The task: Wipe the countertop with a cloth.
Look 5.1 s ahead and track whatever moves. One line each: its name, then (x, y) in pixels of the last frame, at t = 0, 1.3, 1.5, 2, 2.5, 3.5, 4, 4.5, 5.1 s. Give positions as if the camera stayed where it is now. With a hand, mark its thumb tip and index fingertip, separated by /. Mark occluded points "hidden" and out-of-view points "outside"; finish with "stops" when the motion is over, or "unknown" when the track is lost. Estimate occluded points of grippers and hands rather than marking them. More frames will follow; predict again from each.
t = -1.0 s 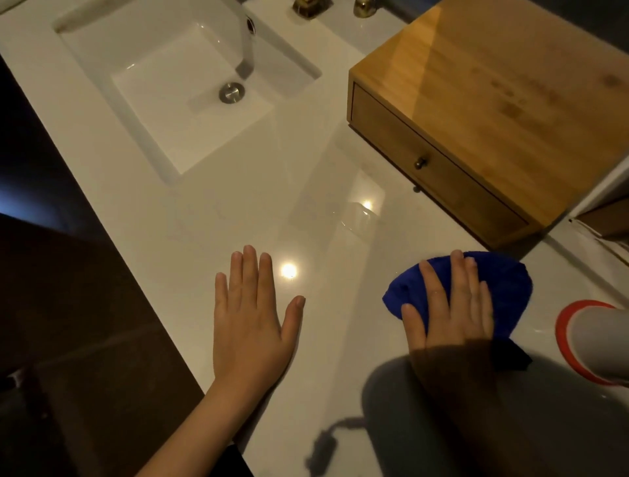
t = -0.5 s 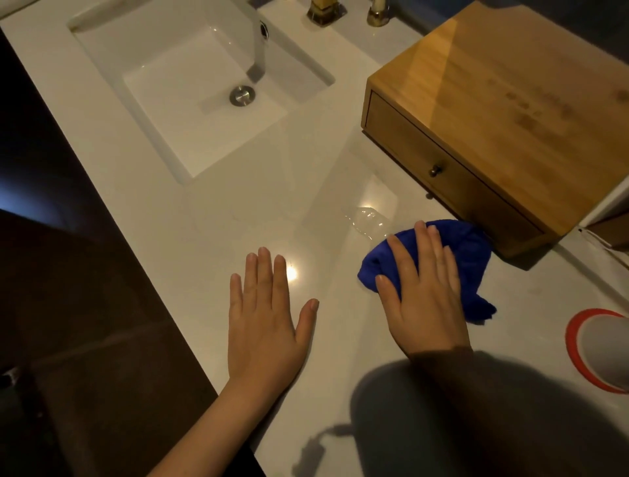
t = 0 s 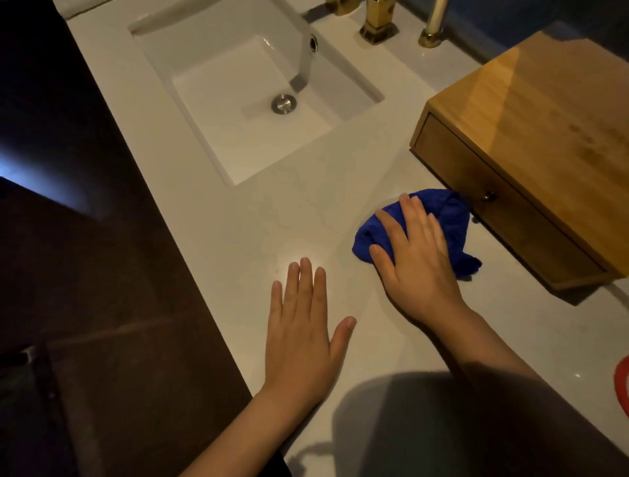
blue cleaning cloth: (418, 231) (378, 200) (366, 176) (272, 182) (266, 233) (314, 258) (332, 228) (282, 313) (345, 156)
left hand: (348, 313)/(315, 263) (233, 245)/(188, 213) (236, 246)/(188, 213) (236, 243)/(189, 210) (247, 281)/(196, 231) (247, 279)/(196, 227) (248, 281)/(199, 228) (217, 259)/(192, 220) (213, 249)/(181, 212)
right hand: (375, 242)/(382, 208) (341, 187)/(381, 156) (331, 169)/(360, 136) (231, 187)/(235, 159) (245, 251)/(224, 234) (277, 266)/(269, 217) (323, 220)/(340, 214) (251, 339)/(260, 279) (320, 152)/(344, 125)

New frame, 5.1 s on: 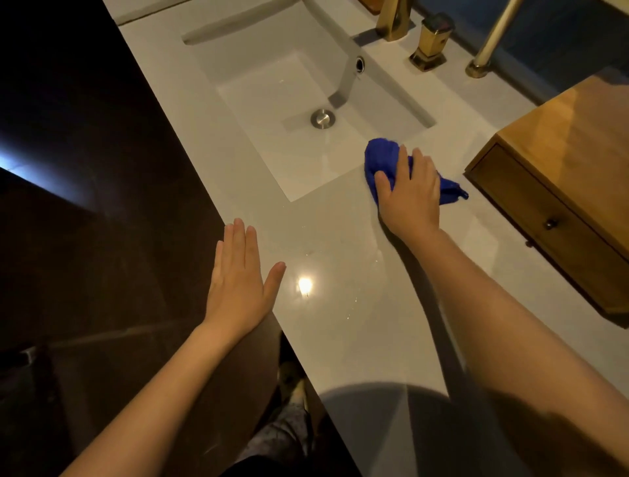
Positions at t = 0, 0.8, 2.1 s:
blue cleaning cloth: (405, 177) (342, 302) (300, 309)
left hand: (281, 262)/(247, 224) (279, 262)/(261, 222) (248, 227)/(248, 188)
right hand: (382, 173)/(405, 148) (332, 325)/(313, 290) (267, 303)/(292, 274)

